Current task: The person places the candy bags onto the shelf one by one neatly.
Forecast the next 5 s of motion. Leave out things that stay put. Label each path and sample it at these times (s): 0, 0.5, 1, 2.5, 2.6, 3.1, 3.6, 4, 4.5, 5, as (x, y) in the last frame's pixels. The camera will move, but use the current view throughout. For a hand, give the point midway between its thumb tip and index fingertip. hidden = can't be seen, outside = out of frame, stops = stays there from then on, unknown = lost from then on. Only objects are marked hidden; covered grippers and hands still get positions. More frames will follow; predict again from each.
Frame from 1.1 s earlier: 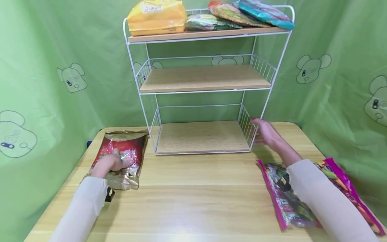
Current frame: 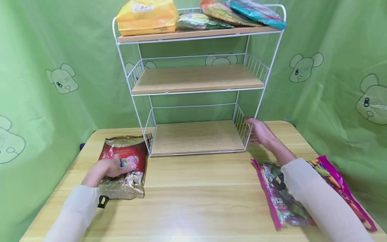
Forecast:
left hand: (136, 160) (113, 151) (119, 156) (120, 159) (121, 159) (121, 161) (123, 162) (123, 164) (123, 157) (119, 146)

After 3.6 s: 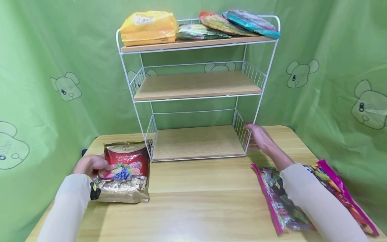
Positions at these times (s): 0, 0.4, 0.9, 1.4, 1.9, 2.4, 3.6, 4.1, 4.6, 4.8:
red and gold mixed fruit candy bag: (123, 171) (123, 172) (122, 170) (117, 169) (114, 164) (113, 163) (129, 166) (149, 158) (169, 136) (172, 126)
left hand: (124, 167) (124, 169) (124, 161) (120, 151) (122, 144) (122, 142) (143, 146) (162, 141) (176, 118) (176, 108)

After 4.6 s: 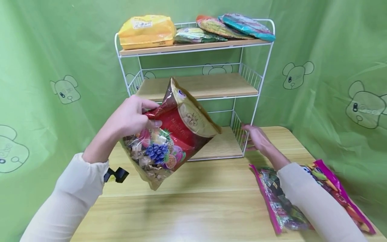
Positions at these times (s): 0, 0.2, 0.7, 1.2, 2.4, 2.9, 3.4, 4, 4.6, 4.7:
red and gold mixed fruit candy bag: (167, 137) (171, 127) (175, 102) (172, 93) (172, 85) stops
left hand: (174, 119) (174, 109) (166, 83) (162, 79) (161, 69) (162, 74) (164, 73) (179, 76) (204, 96) (204, 96)

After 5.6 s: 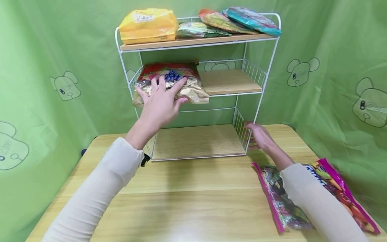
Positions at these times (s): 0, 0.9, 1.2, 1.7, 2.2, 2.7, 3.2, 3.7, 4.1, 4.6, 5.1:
left hand: (198, 89) (193, 88) (186, 86) (146, 89) (145, 113) (155, 127) (158, 129) stops

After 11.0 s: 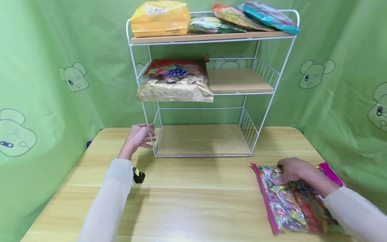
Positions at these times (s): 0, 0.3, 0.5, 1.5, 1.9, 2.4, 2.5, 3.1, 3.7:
pink-edged fruit candy bag: hidden hidden (269, 191) (228, 188) (221, 188) stops

